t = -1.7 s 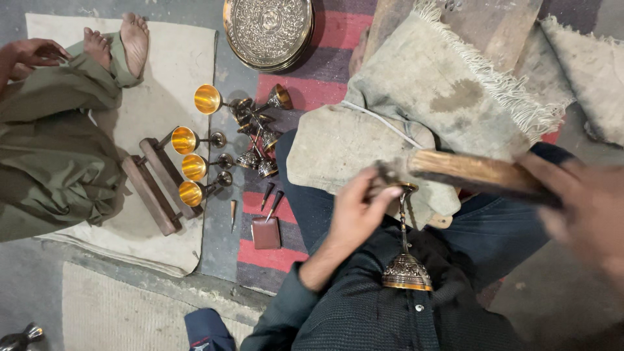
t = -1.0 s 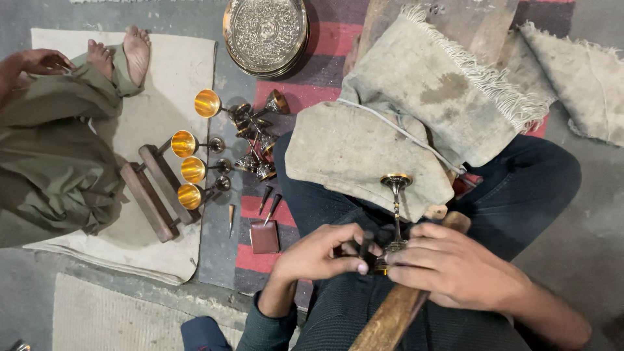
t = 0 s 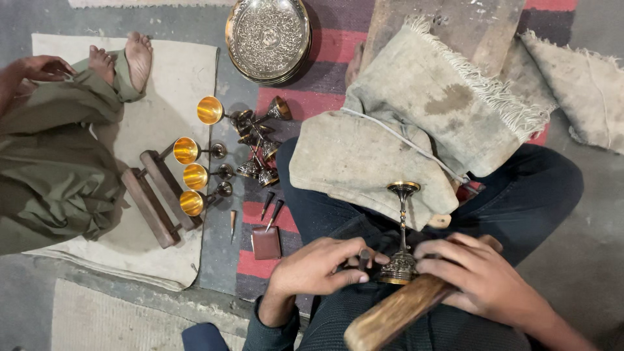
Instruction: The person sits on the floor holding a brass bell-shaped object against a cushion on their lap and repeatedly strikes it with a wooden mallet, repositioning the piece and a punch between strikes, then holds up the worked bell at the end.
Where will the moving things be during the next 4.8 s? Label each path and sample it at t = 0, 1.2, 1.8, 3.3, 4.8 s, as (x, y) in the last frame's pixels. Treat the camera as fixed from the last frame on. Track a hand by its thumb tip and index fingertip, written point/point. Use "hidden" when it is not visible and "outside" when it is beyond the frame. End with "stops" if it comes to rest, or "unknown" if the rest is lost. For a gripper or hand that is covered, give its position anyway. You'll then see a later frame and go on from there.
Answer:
wooden mallet stick: (419, 295) (496, 195) (491, 180) (524, 168) (492, 161)
small dark metal punch: (365, 259) (405, 168) hidden (401, 182) (409, 181)
left hand: (368, 282)/(368, 262) (410, 185)/(402, 161) (414, 195)/(413, 175) (406, 194)/(397, 178) (415, 192)/(409, 170)
right hand: (439, 303)/(419, 267) (483, 234)/(494, 190) (565, 206)/(533, 158) (540, 195)/(545, 136) (549, 185)/(522, 141)

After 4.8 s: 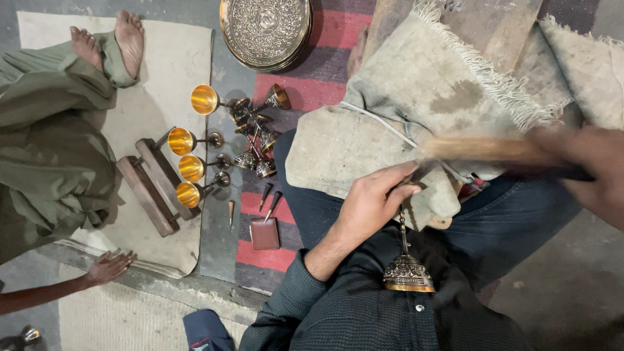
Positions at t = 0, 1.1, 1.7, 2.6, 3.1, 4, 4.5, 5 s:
engraved brass goblet: (406, 251) (405, 240) (478, 247) outside outside (301, 164) (261, 153) (266, 163)
wooden mallet stick: (502, 156) (474, 225) stops
small dark metal punch: (413, 176) (370, 183) (396, 220) hidden hidden hidden hidden hidden
left hand: (419, 188)/(414, 164) (369, 205)/(367, 187) (402, 243)/(403, 225) (304, 152)/(294, 135) (306, 159)/(288, 139) (326, 179)/(295, 142) (257, 154)/(258, 130) (265, 173)/(260, 147)
right hand: (561, 182)/(536, 135) (438, 283)/(410, 262) (498, 287)/(532, 243) outside outside (353, 166)/(325, 150) (497, 188)/(508, 173) outside

